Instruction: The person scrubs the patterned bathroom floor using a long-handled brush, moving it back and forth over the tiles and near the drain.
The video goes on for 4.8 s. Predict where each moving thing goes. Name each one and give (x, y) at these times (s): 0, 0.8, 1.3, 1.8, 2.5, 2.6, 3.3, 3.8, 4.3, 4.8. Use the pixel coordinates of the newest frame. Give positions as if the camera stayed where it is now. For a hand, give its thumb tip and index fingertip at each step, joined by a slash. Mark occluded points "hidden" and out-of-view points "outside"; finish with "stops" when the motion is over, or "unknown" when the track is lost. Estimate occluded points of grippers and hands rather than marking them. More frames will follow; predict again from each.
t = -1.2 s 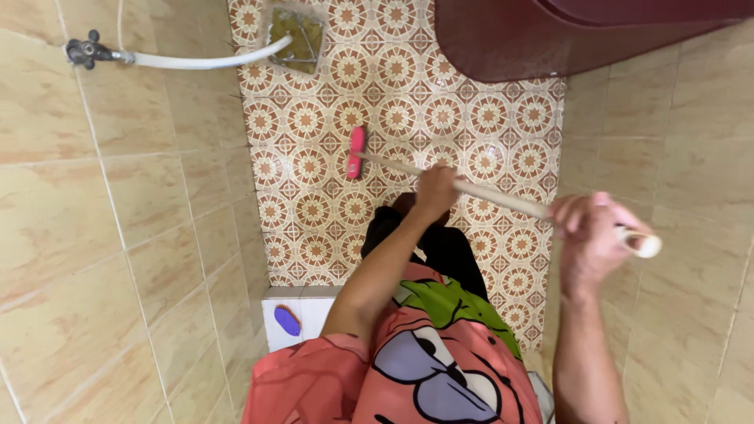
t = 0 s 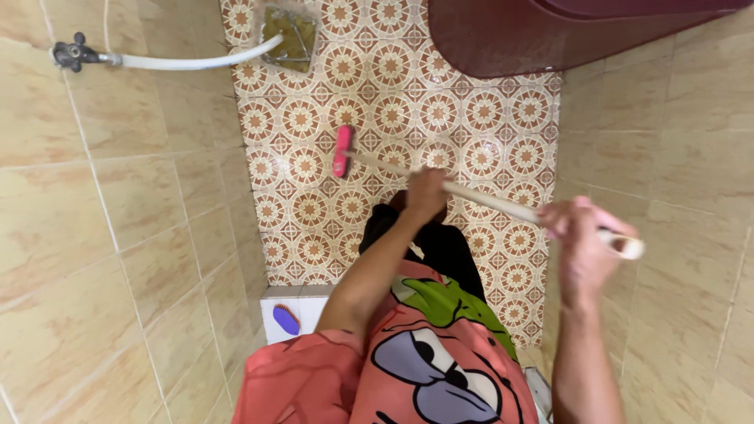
long-handled pink scrub brush: (464, 192) (526, 212) (407, 209) (461, 208) (398, 202) (379, 205) (502, 188) (402, 210) (529, 208) (421, 211)
left hand: (449, 187)/(452, 185) (516, 207)/(517, 202) (402, 200)/(396, 205) (454, 203)/(459, 200) (391, 195)/(390, 195) (375, 194)/(373, 193) (493, 182)/(494, 172) (389, 203)/(389, 201) (516, 200)/(520, 199) (408, 207)/(403, 204)
right hand: (580, 198)/(561, 230) (663, 250)/(640, 293) (492, 220)/(482, 242) (566, 235)/(549, 253) (475, 221)/(467, 239) (447, 229)/(443, 248) (643, 195)/(625, 240) (483, 222)/(482, 251) (668, 235)/(644, 278) (513, 218)/(506, 245)

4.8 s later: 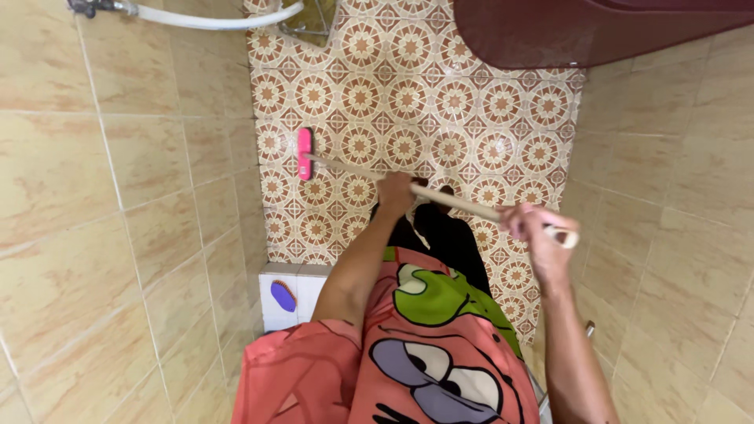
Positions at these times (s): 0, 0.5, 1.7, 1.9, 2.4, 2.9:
long-handled pink scrub brush: (429, 193) (533, 206) (543, 210) (527, 201) (403, 191) (534, 209)
left hand: (414, 190)/(409, 187) (517, 199)/(515, 199) (522, 200)/(526, 198) (508, 194)/(510, 190) (407, 181)/(393, 184) (526, 208)/(532, 205)
right hand: (526, 205)/(516, 231) (705, 256)/(668, 291) (697, 301)/(658, 338) (701, 269)/(659, 312) (465, 207)/(455, 232) (673, 244)/(635, 291)

